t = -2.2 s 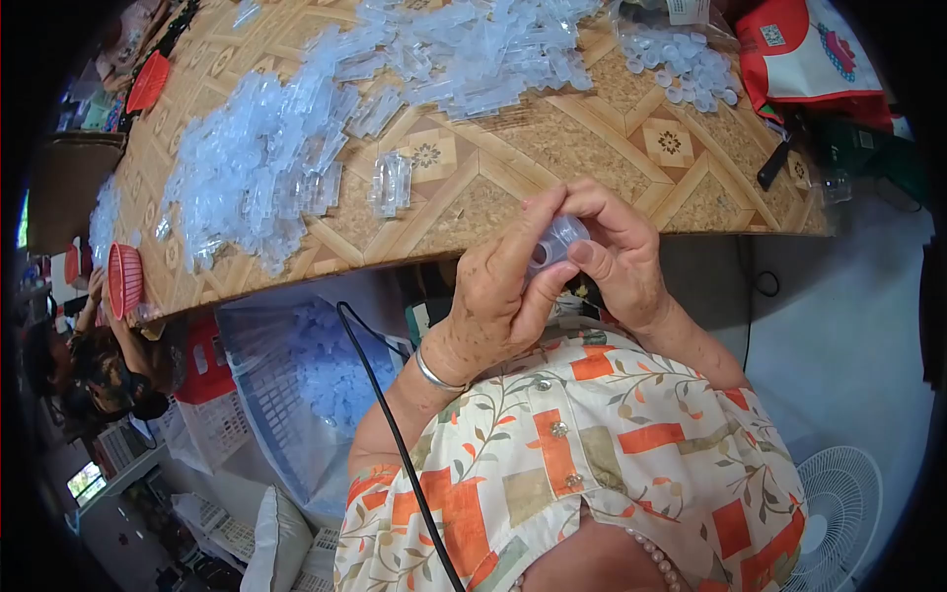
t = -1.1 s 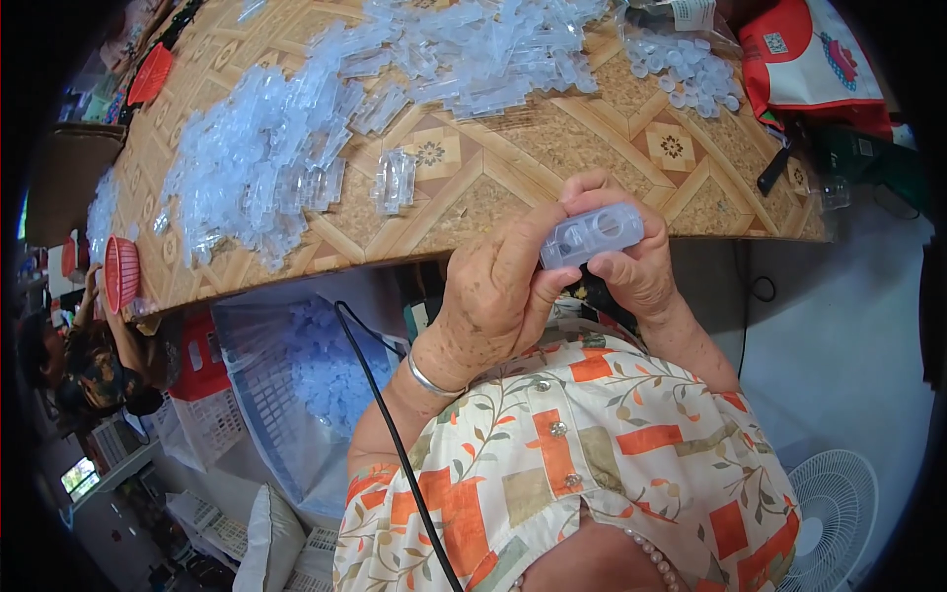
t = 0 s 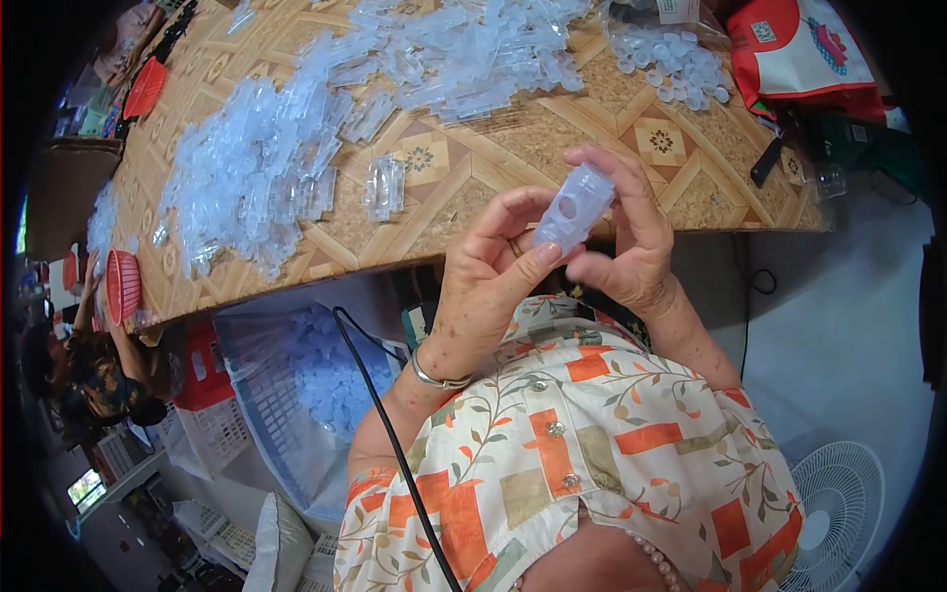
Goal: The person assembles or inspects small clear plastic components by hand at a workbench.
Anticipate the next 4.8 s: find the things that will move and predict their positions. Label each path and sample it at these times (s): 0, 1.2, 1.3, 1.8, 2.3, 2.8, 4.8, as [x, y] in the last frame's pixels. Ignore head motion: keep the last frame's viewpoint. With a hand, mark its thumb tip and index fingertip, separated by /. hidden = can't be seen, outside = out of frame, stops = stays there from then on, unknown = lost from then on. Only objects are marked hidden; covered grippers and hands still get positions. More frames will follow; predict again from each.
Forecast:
clear plastic housing with round hole: [574, 212] [541, 229] [544, 228] [524, 209] [552, 212] [533, 206] [563, 231]
small round plastic cap: hidden hidden hidden hidden [714, 95] [632, 153] [580, 226]
left hand: [550, 240]/[546, 184] [533, 251]/[536, 208] [535, 249]/[539, 212] [522, 223]/[526, 199] [546, 224]/[557, 205] [533, 223]/[521, 185] [572, 250]/[561, 209]
right hand: [554, 269]/[584, 150] [558, 247]/[545, 181] [553, 245]/[537, 191] [686, 117]/[703, 86] [710, 100]/[718, 88] [630, 165]/[630, 139] [586, 234]/[581, 201]

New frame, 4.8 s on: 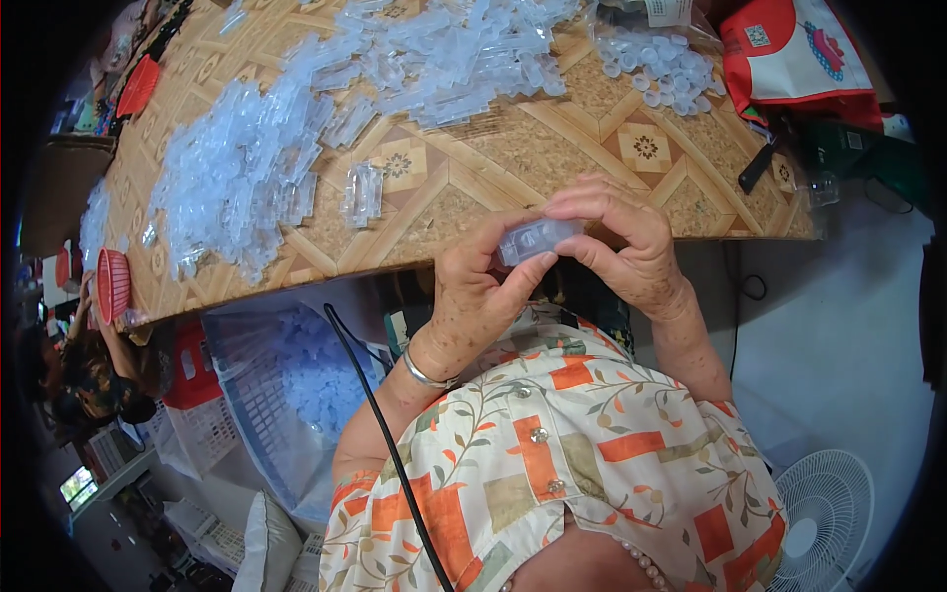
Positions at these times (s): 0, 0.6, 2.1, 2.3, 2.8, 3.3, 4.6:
left hand: [548, 258]/[538, 217] [553, 251]/[541, 203] [550, 252]/[531, 195] [553, 267]/[533, 204] [550, 254]/[538, 206] [551, 268]/[542, 212] [316, 242]/[291, 225]
right hand: [563, 243]/[556, 209] [552, 251]/[558, 190] [551, 235]/[528, 172] [554, 244]/[527, 177] [563, 243]/[532, 182] [594, 232]/[548, 180] [570, 166]/[544, 142]

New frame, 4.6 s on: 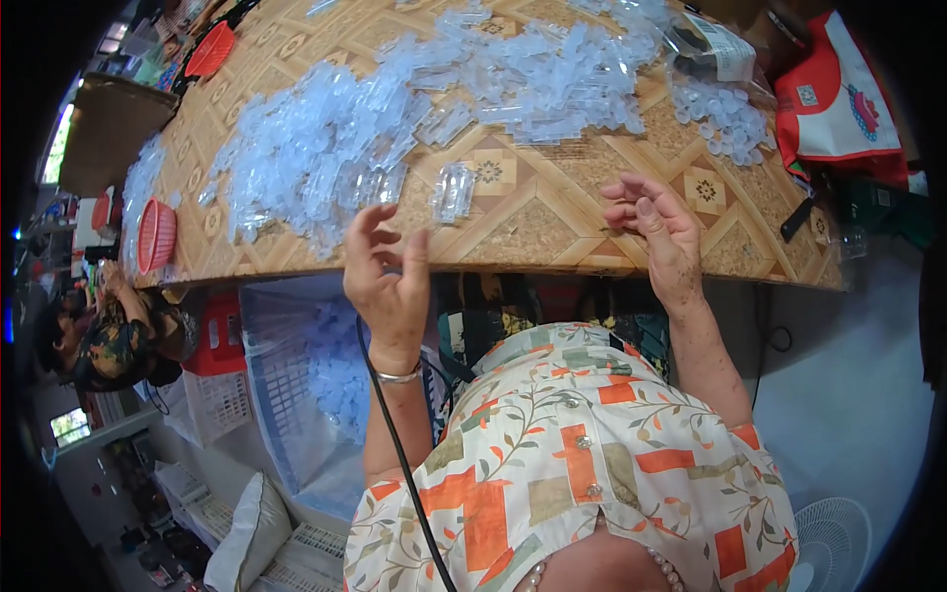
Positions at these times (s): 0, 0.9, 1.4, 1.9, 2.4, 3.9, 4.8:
clear plastic half shell: hidden [612, 195] [574, 173] [548, 161] [542, 159] [408, 189] [425, 178]
left hand: [401, 228]/[375, 209] [574, 212]/[573, 181] [562, 204]/[559, 159] [506, 165]/[558, 146] [515, 171]/[566, 148] [453, 224]/[426, 180] [433, 201]/[401, 170]
right hand: [643, 199]/[620, 174] [616, 214]/[604, 189] [626, 208]/[610, 184] [602, 113]/[601, 75] [570, 112]/[564, 61] [585, 162]/[595, 127] [566, 174]/[564, 129]

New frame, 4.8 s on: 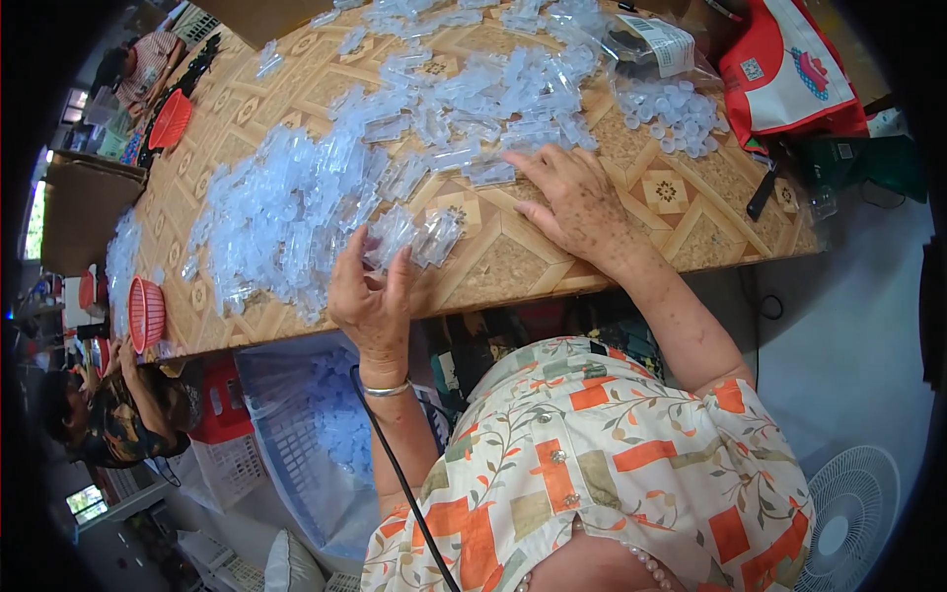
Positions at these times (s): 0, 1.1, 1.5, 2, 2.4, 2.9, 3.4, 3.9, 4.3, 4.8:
clear rectangular plastic shell: [491, 172] [557, 218] [605, 216] [601, 199] [601, 206] [589, 222] [587, 205] [523, 226] [406, 200] [394, 183]
glossy clear plastic shell: [436, 237] [433, 236] [441, 236] [469, 224] [475, 233] [470, 240] [429, 250] [433, 239] [438, 234] [445, 229]
left hand: [403, 253]/[367, 228] [434, 262]/[415, 234] [434, 262]/[419, 233] [463, 251]/[457, 207] [462, 248]/[461, 212] [480, 261]/[458, 219] [442, 263]/[413, 228] [447, 258]/[412, 220] [451, 255]/[404, 211] [458, 256]/[424, 214]
right hand: [525, 202]/[514, 159] [578, 236]/[578, 209] [614, 198]/[625, 196] [577, 228]/[613, 170] [613, 225]/[601, 173] [598, 236]/[580, 192] [581, 209]/[572, 195] [542, 204]/[518, 206] [416, 212]/[403, 188] [436, 174]/[407, 156]

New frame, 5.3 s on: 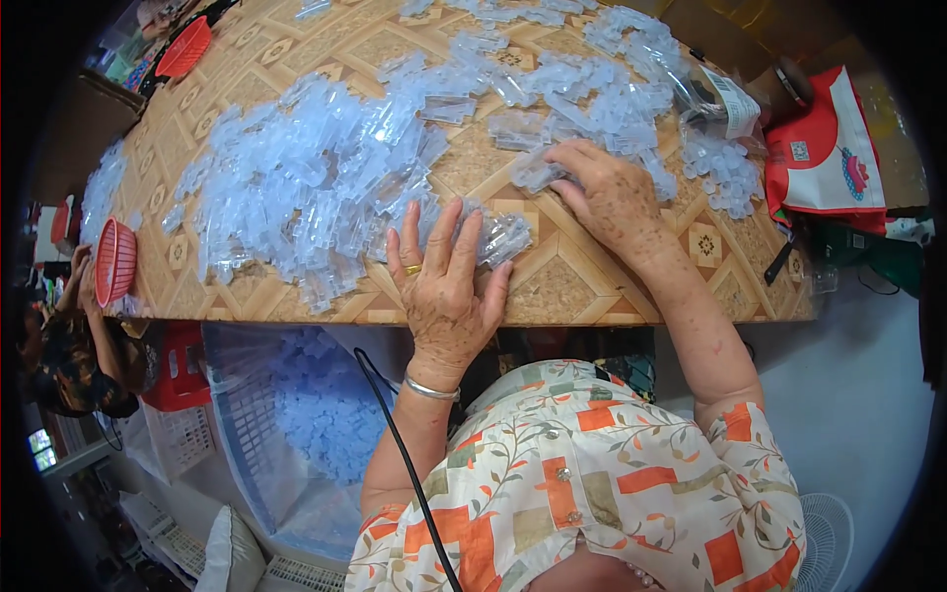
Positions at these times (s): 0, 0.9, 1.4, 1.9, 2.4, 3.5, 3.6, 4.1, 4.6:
clear plastic half shell: [417, 236] [417, 236] [417, 236] [417, 236] [455, 233] [644, 283] [644, 283] [635, 281] hidden
clear plastic shell with round hole: [539, 169] [566, 188] [600, 242] [611, 244] [626, 242] [646, 282] [648, 281] [637, 284] [644, 300]
right hand: [556, 186]/[547, 158] [590, 213]/[593, 197] [614, 272]/[634, 226] [626, 272]/[631, 234] [624, 278]/[634, 224] [619, 335]/[670, 236] [616, 335]/[669, 234] [617, 329]/[660, 246] [611, 345]/[666, 262]

